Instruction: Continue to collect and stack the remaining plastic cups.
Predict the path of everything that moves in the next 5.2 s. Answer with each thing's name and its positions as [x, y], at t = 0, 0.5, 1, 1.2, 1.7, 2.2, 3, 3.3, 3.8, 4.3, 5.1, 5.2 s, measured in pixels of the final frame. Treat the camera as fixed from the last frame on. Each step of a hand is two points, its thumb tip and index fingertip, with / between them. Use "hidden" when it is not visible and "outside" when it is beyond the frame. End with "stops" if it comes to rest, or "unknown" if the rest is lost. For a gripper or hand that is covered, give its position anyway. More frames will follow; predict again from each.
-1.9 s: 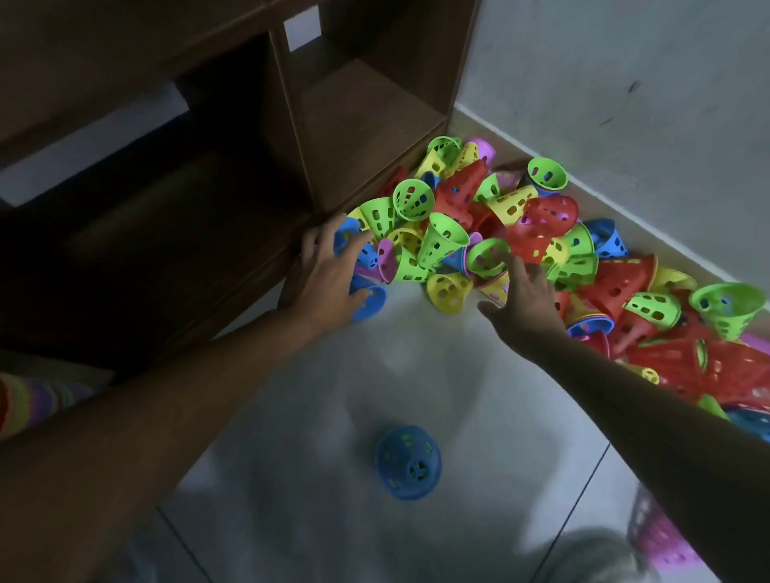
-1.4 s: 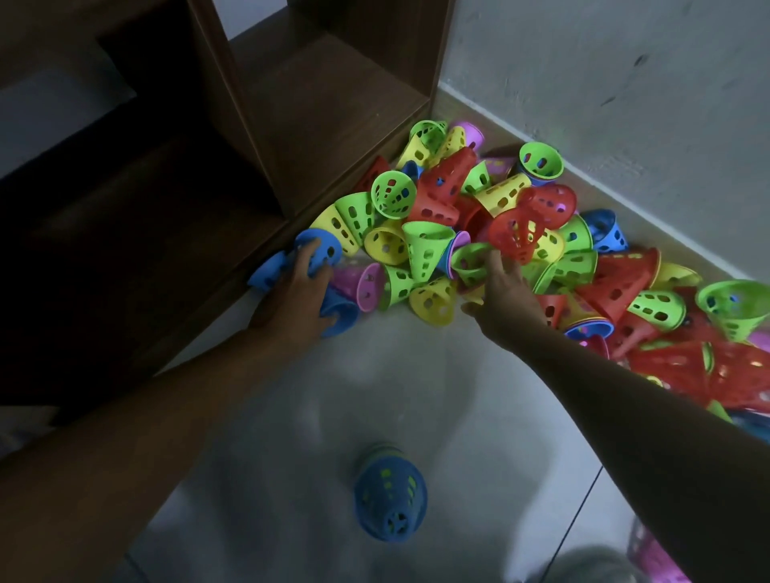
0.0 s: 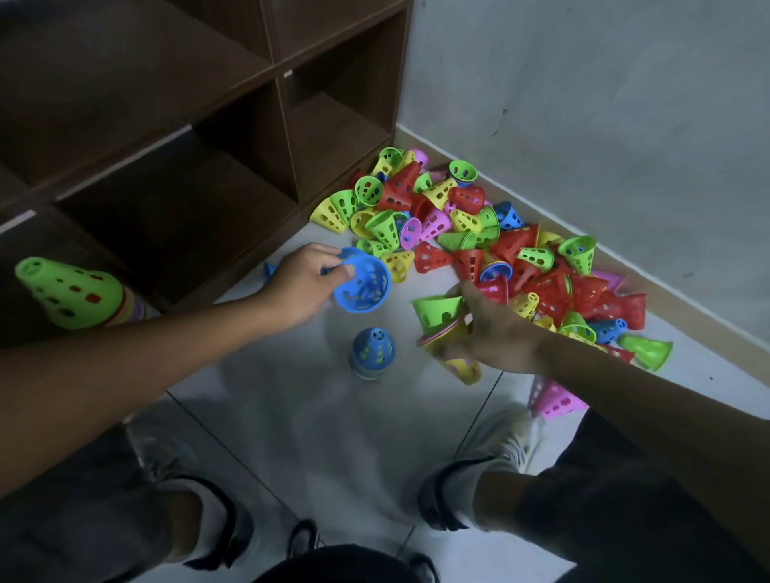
blue perforated cup: [362, 285] [367, 311] [357, 308] [337, 300] [312, 305] [344, 289] [452, 305] [459, 308] [450, 322] [384, 316] [375, 346] [375, 346]
blue perforated cup: [350, 257] [347, 279] [334, 282] [312, 272] [285, 279] [318, 250] [369, 294] [393, 313] [381, 350] [370, 355] hidden hidden
yellow nested cups: [452, 352] [409, 386] [398, 349] [400, 340] [364, 345] [373, 348] [373, 348] [373, 348] hidden hidden hidden hidden
green perforated cup: [436, 313] [388, 348] hidden hidden hidden hidden hidden hidden hidden hidden hidden hidden
left hand: [351, 271]/[346, 281] [345, 296]/[333, 312] [333, 293]/[319, 317] [313, 283]/[306, 304] [287, 289]/[274, 310] [320, 271]/[303, 296] [351, 313]/[372, 307] [385, 317]/[394, 276] [379, 355]/[376, 323] [337, 349]/[334, 309] [311, 286]/[305, 255] [318, 284]/[306, 256]
right hand: [435, 355]/[443, 307] [392, 396]/[394, 349] [371, 349]/[386, 325] [383, 348]/[398, 315] [363, 353]/[381, 330] [390, 276]/[384, 288] [446, 290]/[447, 295] [454, 293]/[457, 296] [446, 315]/[454, 307] [374, 336]/[392, 302] [386, 282]/[401, 263] [389, 271]/[403, 245]

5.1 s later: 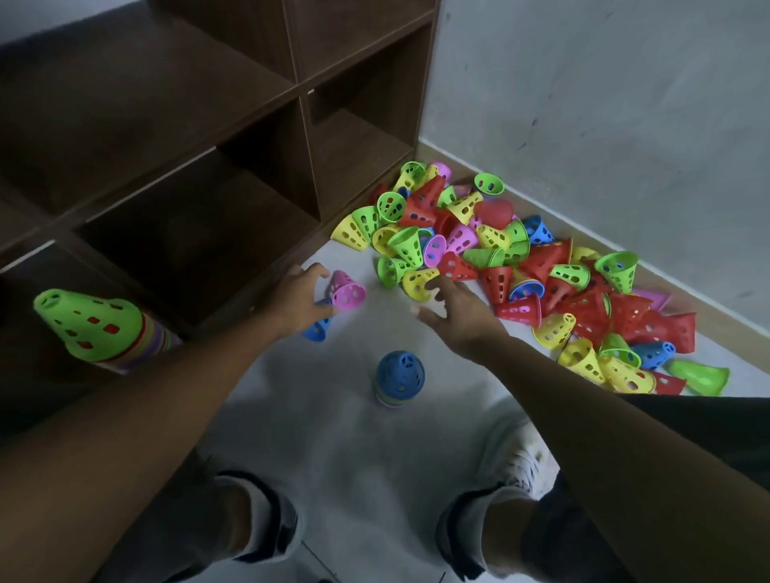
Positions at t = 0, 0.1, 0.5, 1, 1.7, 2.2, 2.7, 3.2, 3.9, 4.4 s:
pink perforated cup: [345, 290] [345, 290] [345, 290] [348, 282] [354, 298] [370, 277] [400, 296] [414, 361] [416, 390] [416, 390]
blue perforated cup: [318, 326] [318, 326] hidden hidden [329, 339] [345, 319] [368, 310] [381, 367] [371, 350] [411, 365]
green perforated cup: [407, 245] [407, 245] [407, 245] [401, 241] [412, 249] [424, 247] [435, 272] [439, 330] [451, 334] [491, 308]
nested blue and pink cups: [432, 249] [432, 249] [432, 249] [433, 238] [421, 248] [409, 258] [425, 305] [399, 314] [420, 322] [456, 319]
left hand: [333, 311]/[327, 277] [339, 307]/[327, 277] [353, 284]/[320, 280] [359, 281]/[332, 288] [369, 305]/[345, 321] [377, 287]/[363, 306] [408, 322]/[374, 315] [407, 388]/[387, 349] [396, 326]/[377, 340] [425, 366]/[419, 344]
right hand: [413, 307]/[428, 286] [416, 295]/[430, 266] [410, 264]/[425, 226] [388, 248]/[414, 234] [399, 256]/[416, 263] [413, 245]/[438, 262] [434, 258]/[422, 276] [439, 321]/[425, 333] [444, 333]/[443, 338] [491, 294]/[470, 315]

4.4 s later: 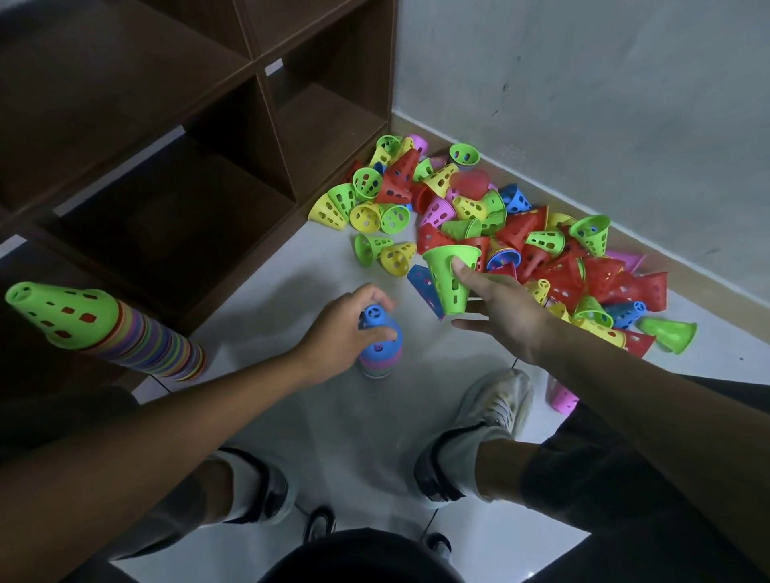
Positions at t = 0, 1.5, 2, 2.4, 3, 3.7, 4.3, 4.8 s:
blue perforated cup: [379, 334] [378, 355] hidden hidden hidden hidden hidden hidden
green perforated cup: [452, 275] [380, 322] [378, 349] [378, 349] hidden hidden hidden hidden
nested blue and pink cups: [425, 288] [427, 289] [412, 282] [388, 287] [380, 341] [376, 358] stops
green perforated cup: [371, 248] [371, 248] [371, 248] [371, 248] [371, 248] [371, 248] [381, 243] [387, 241]
left hand: [395, 335]/[389, 314] [390, 306]/[382, 302] [394, 323]/[373, 289] [407, 324]/[389, 271] [386, 369]/[381, 319] [391, 269]/[386, 255] [401, 259]/[380, 237] [413, 264]/[394, 245]
right hand: [452, 263]/[436, 284] [449, 294]/[438, 290] [435, 294]/[443, 283] [417, 312]/[427, 292] [446, 301]/[447, 297] [481, 252]/[491, 225] [461, 231]/[477, 222] [456, 218]/[461, 230]

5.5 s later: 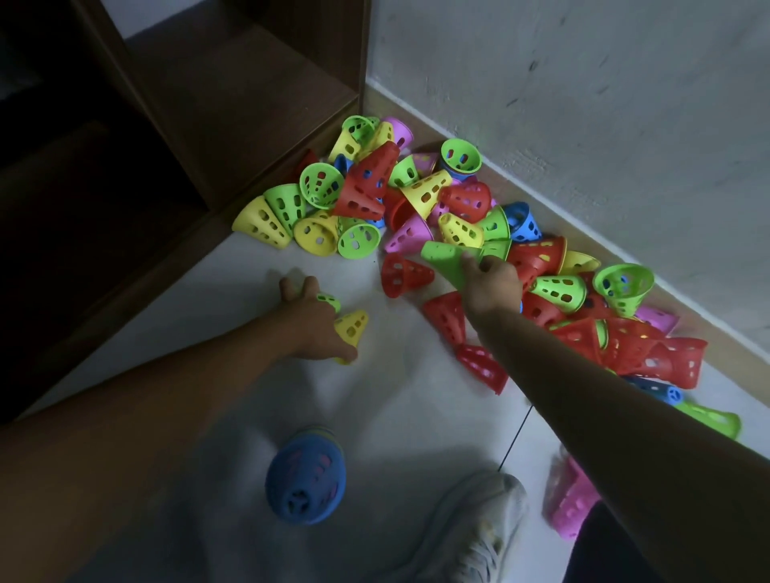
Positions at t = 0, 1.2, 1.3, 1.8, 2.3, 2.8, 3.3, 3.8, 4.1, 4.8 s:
yellow perforated cup: [350, 332] [296, 526] [302, 527] [285, 543] [276, 570] hidden hidden hidden hidden hidden
green perforated cup: [327, 303] [247, 463] [258, 462] [242, 462] [214, 525] outside outside stops
green nested cups: [449, 261] [447, 420] [455, 436] [447, 477] [452, 412] [439, 420] [356, 435] [278, 388] [292, 389] [371, 475]
nested yellow, pink and blue cups: hidden [505, 502] [510, 518] [495, 562] [485, 493] [471, 501] [385, 527] [395, 503] [375, 515] [420, 528]
green perforated cup: hidden hidden hidden hidden hidden hidden hidden [401, 298] [419, 301] [465, 307]
left hand: [360, 354]/[327, 325] outside/[298, 441] [294, 575]/[301, 450] [282, 561]/[296, 448] [261, 456]/[286, 419] [299, 549]/[313, 421] [362, 493]/[355, 405] [271, 381]/[287, 372] [279, 393]/[311, 379] [366, 479]/[388, 464]
right hand: [466, 244]/[460, 277] [499, 405]/[485, 423] [515, 423]/[491, 440] [507, 442]/[486, 490] [500, 408]/[491, 392] [482, 415]/[466, 411] [411, 458]/[384, 452] [454, 414]/[415, 439] [415, 446]/[385, 456] [528, 405]/[446, 412]

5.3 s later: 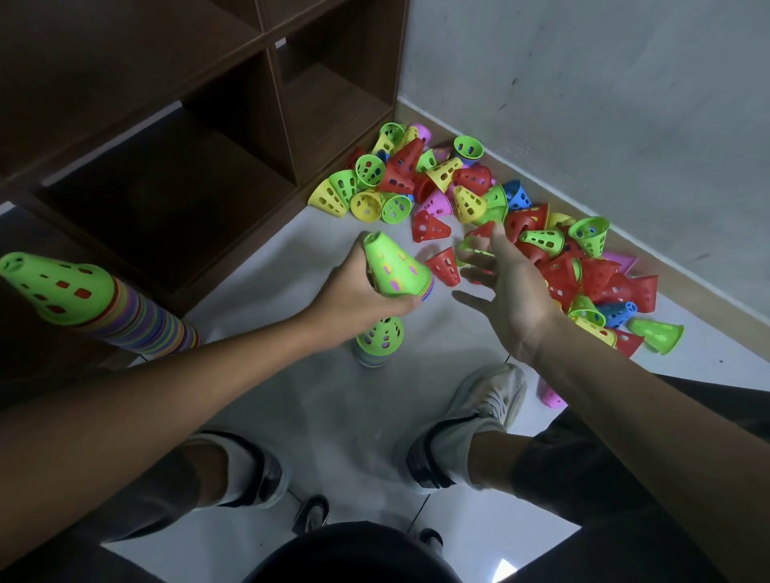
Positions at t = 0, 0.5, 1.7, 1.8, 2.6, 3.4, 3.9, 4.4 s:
green nested cups: [396, 267] [381, 326] stops
green perforated cup: [472, 254] [472, 254] [472, 254] [472, 254] [463, 263] [490, 264] [464, 252] [460, 269]
red perforated cup: [430, 226] [430, 226] [430, 226] [430, 226] [425, 237] [416, 240] [378, 214] [423, 227]
red perforated cup: [443, 266] [443, 266] [443, 266] [443, 266] [441, 260] [433, 263] [404, 240] [443, 251]
left hand: [420, 302]/[393, 260] [382, 351]/[393, 291] [430, 244]/[435, 212] [429, 246]/[435, 216] [431, 259]/[427, 255] [413, 253]/[411, 252] [383, 230]/[382, 233] [423, 257]/[427, 261]
right hand: [497, 226]/[460, 244] [497, 271]/[491, 277] [445, 277]/[455, 231] [446, 276]/[457, 231] [449, 278]/[455, 243] [473, 281]/[486, 245] [440, 273]/[450, 224] [425, 284]/[460, 213]

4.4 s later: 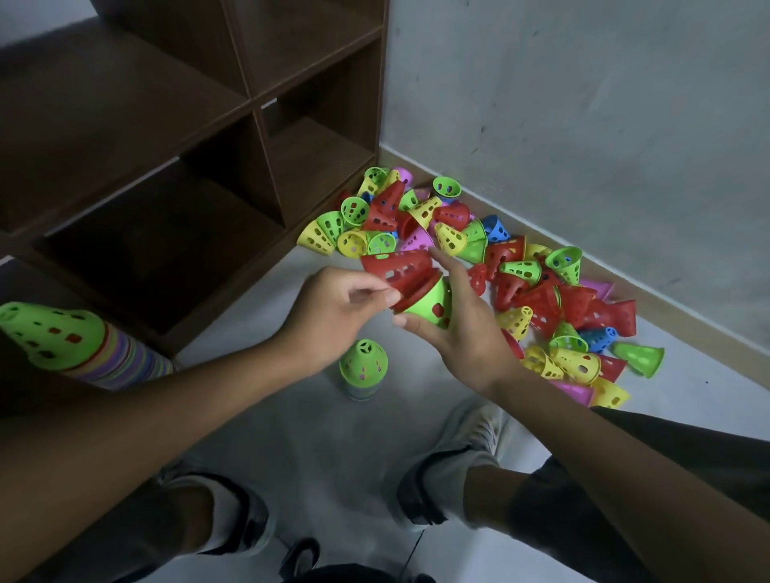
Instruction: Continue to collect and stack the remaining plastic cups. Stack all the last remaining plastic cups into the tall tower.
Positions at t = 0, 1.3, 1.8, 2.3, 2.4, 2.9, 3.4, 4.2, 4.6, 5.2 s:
green perforated cup: [431, 303] [402, 321] [366, 356] stops
red perforated cup: [395, 266] [363, 316] hidden hidden hidden hidden hidden hidden hidden hidden
yellow perforated cup: [514, 322] [514, 322] [514, 322] [514, 322] [514, 322] [514, 322] [515, 322] [499, 311] [483, 286] [409, 242]
nested red and pink cups: [511, 345] [511, 345] [511, 345] [511, 345] [511, 345] [511, 345] [516, 351] [497, 329] [472, 309] [388, 278]
bunch of yellow and green cups: [563, 361] [563, 361] [563, 361] [563, 361] [563, 361] [563, 361] [552, 357] [536, 339] [543, 327] [485, 259]
left hand: [395, 293]/[400, 297] [390, 349]/[387, 294] [361, 380]/[358, 340] [379, 340]/[369, 319] [399, 327]/[389, 311] [491, 327]/[488, 312] [519, 371]/[528, 333] [508, 333]/[509, 316] [492, 312]/[492, 295] [418, 287]/[423, 259]
right hand: [398, 318]/[429, 251] [388, 348]/[406, 302] [375, 369]/[370, 333] [418, 358]/[419, 314] [445, 350]/[448, 311] [553, 379]/[562, 335] [551, 384]/[551, 333] [527, 361]/[531, 331] [533, 352]/[543, 335] [465, 283]/[484, 264]

